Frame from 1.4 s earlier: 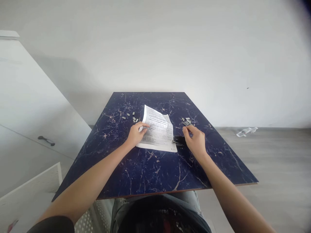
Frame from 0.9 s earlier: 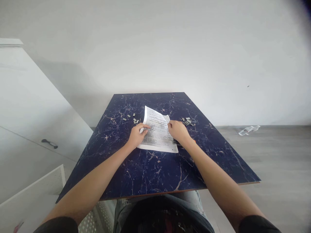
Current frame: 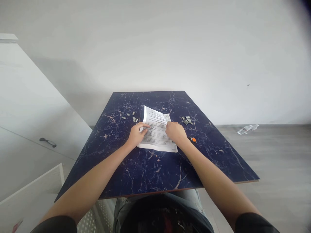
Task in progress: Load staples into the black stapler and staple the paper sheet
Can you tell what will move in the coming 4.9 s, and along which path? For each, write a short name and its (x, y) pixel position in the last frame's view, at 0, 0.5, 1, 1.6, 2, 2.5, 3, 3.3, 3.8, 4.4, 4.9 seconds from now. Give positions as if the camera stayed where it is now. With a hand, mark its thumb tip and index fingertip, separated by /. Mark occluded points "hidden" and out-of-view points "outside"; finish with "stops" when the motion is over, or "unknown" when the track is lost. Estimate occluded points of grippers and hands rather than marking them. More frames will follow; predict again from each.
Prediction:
printed paper sheet: (157, 131) (157, 131) (157, 131) (157, 132) (156, 132) (156, 133) (148, 148) (143, 155) (134, 164) (128, 162) (128, 161)
black stapler with orange button: (188, 140) (188, 140) (188, 140) (188, 140) (188, 140) (188, 140) (188, 140) (188, 140) (181, 139) (168, 131) (161, 126)
left hand: (147, 129)/(150, 127) (147, 129)/(150, 127) (146, 130)/(150, 128) (146, 130)/(149, 128) (146, 130)/(148, 127) (145, 130)/(144, 125) (154, 140)/(157, 135) (155, 143)/(159, 140) (152, 153)/(156, 143) (143, 153)/(148, 144) (152, 134)/(152, 130)
right hand: (168, 127)/(168, 128) (170, 128)/(169, 128) (168, 130)/(167, 131) (174, 121)/(175, 126) (175, 121)/(176, 126) (174, 121)/(176, 126) (174, 121)/(175, 126) (174, 121)/(175, 126) (184, 145)/(178, 136) (166, 134)/(164, 131) (160, 129)/(158, 122)

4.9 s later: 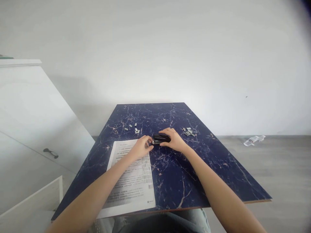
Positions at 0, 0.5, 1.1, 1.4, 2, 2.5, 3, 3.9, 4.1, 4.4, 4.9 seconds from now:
black stapler with orange button: (162, 139) (162, 140) (163, 140) (162, 140) (162, 139) (164, 134) (161, 134) (165, 133) (163, 139) (161, 141) (159, 143)
left hand: (154, 146)/(153, 142) (151, 140)/(152, 137) (143, 136)/(145, 135) (143, 136)/(146, 135) (150, 142)/(152, 142) (144, 134)/(145, 134) (145, 136)/(148, 134) (140, 133)/(141, 131) (142, 132)/(142, 131) (148, 135)/(148, 133) (155, 144)/(155, 142)
right hand: (161, 141)/(160, 133) (170, 134)/(167, 135) (169, 135)/(167, 136) (169, 133)/(167, 136) (166, 143)/(165, 140) (168, 136)/(168, 131) (173, 136)/(164, 134) (168, 136)/(169, 131) (166, 141)/(165, 138) (164, 145)/(164, 142) (161, 145)/(159, 139)

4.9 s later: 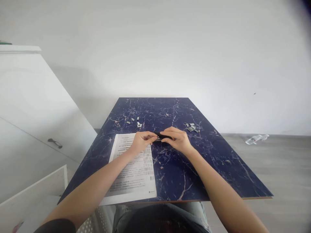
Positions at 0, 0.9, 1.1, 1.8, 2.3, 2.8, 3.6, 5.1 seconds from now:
black stapler with orange button: (162, 137) (163, 137) (163, 137) (163, 137) (163, 137) (163, 136) (164, 136) (215, 152)
short strip of staples: hidden (173, 123) (188, 125) hidden hidden hidden hidden hidden
left hand: (158, 138)/(157, 136) (151, 132)/(154, 135) (146, 130)/(147, 133) (145, 138)/(148, 134) (151, 139)/(152, 135) (154, 140)/(153, 135) (148, 135)/(150, 134) (150, 140)/(153, 140)
right hand: (164, 139)/(162, 133) (176, 125)/(177, 126) (188, 125)/(190, 126) (177, 129)/(175, 128) (171, 139)/(168, 134) (171, 141)/(168, 135) (167, 142)/(166, 135) (211, 158)/(216, 150)

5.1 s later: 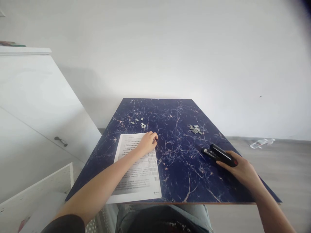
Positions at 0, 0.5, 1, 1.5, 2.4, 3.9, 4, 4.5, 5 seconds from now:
black stapler with orange button: (220, 155) (222, 156) (222, 156) (222, 156) (218, 152) (199, 147) (190, 144) (167, 133) (169, 136)
left hand: (154, 141)/(158, 140) (155, 141)/(158, 141) (155, 141)/(157, 142) (155, 141)/(157, 142) (137, 124)/(137, 126) (137, 126)/(139, 126) (138, 126)/(140, 127) (142, 130)/(144, 131) (144, 132)/(145, 130)
right hand: (217, 161)/(221, 153) (173, 143)/(175, 147) (160, 142)/(160, 143) (160, 142)/(160, 143) (209, 143)/(209, 143) (199, 150)/(202, 144) (190, 146)/(191, 141) (167, 136)/(168, 133) (170, 139)/(171, 135)

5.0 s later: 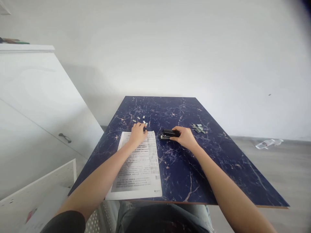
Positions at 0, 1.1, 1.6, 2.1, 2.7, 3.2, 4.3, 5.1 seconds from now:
left hand: (146, 130)/(147, 128) (145, 129)/(145, 129) (142, 128)/(144, 127) (138, 125)/(143, 124) (145, 128)/(146, 123) (150, 129)/(150, 124) (163, 136)/(164, 135) (151, 129)/(154, 127)
right hand: (171, 137)/(172, 134) (182, 128)/(181, 130) (180, 131)/(180, 133) (180, 130)/(180, 133) (180, 132)/(179, 132) (180, 133)/(180, 133) (172, 138)/(172, 132) (172, 138)/(172, 132)

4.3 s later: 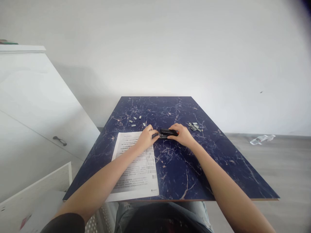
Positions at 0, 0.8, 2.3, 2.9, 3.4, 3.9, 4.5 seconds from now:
left hand: (160, 136)/(160, 134) (148, 128)/(151, 127) (155, 136)/(157, 131) (154, 137)/(157, 137) (153, 136)/(153, 134) (158, 140)/(157, 135) (160, 144)/(159, 136)

